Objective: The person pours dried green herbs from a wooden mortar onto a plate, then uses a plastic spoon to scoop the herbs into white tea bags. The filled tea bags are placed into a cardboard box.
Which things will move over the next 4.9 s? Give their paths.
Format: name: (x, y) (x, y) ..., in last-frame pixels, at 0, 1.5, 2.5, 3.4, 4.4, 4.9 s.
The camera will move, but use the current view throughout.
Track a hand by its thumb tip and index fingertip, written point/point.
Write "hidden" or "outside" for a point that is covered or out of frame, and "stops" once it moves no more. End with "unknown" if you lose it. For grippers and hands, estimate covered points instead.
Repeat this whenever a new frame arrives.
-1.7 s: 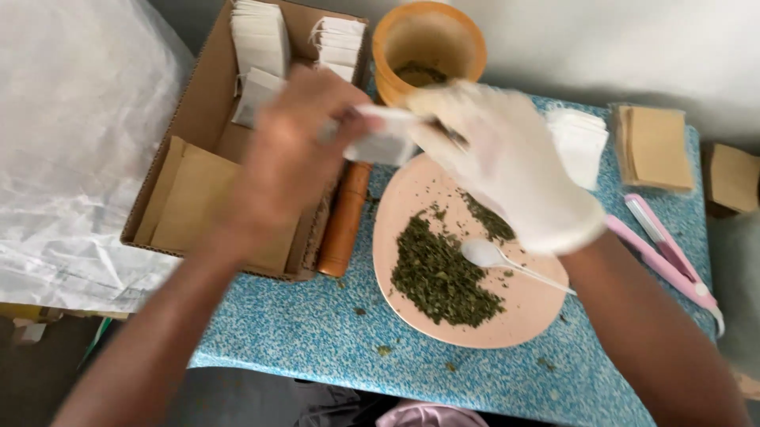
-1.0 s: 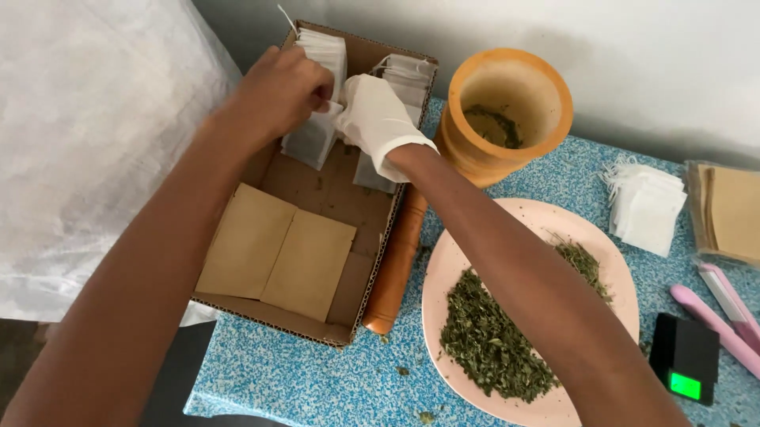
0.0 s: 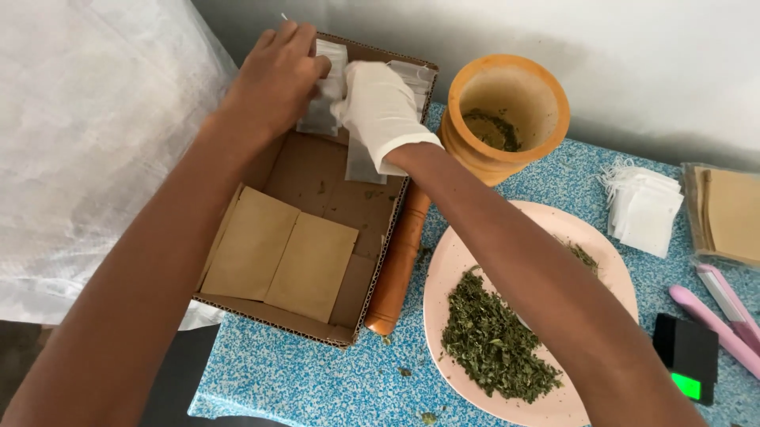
filled white tea bag: (318, 109) (322, 114) (346, 133) stops
empty white tea bag: hidden hidden hidden hidden (691, 194) (716, 193)
left hand: (296, 80)/(308, 81) (276, 105)/(312, 91) (620, 244)/(621, 232) (609, 214)/(647, 201) (631, 234)/(634, 225) (657, 219)/(646, 220)
right hand: (346, 108)/(351, 103) (321, 181)/(313, 159) (656, 255)/(658, 253) (646, 226)/(638, 218) (715, 212)/(707, 201) (747, 214)/(743, 205)

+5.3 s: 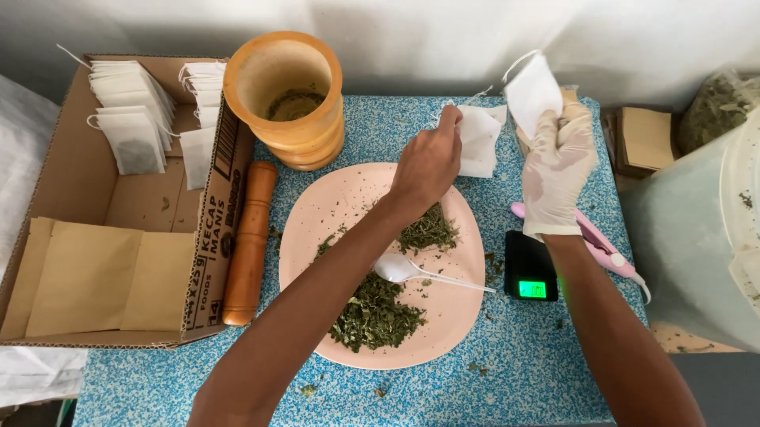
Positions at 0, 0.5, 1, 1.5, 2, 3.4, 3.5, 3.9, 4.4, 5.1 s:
empty white tea bag: (533, 95) (529, 104) (519, 110) (524, 109) hidden (496, 110) (498, 109) (441, 166) (395, 212) (390, 233)
empty white tea bag: (477, 126) (465, 110) (462, 96) (480, 88) (467, 96) (465, 134) stops
left hand: (453, 135)/(461, 126) (441, 121)/(446, 108) (441, 111)/(449, 99) (461, 104)/(466, 95) (470, 105)/(463, 106) (447, 155)/(442, 128) (445, 153)/(435, 131) (404, 173)/(410, 172) (396, 229)/(394, 232) (396, 263)/(397, 265)
right hand: (556, 113)/(555, 102) (548, 116)/(549, 103) (540, 120)/(539, 108) (541, 120)/(539, 106) (481, 147)/(472, 134) (515, 118)/(512, 118) (517, 124)/(516, 123) (467, 180)/(469, 176) (416, 234)/(419, 224) (418, 258)/(410, 252)

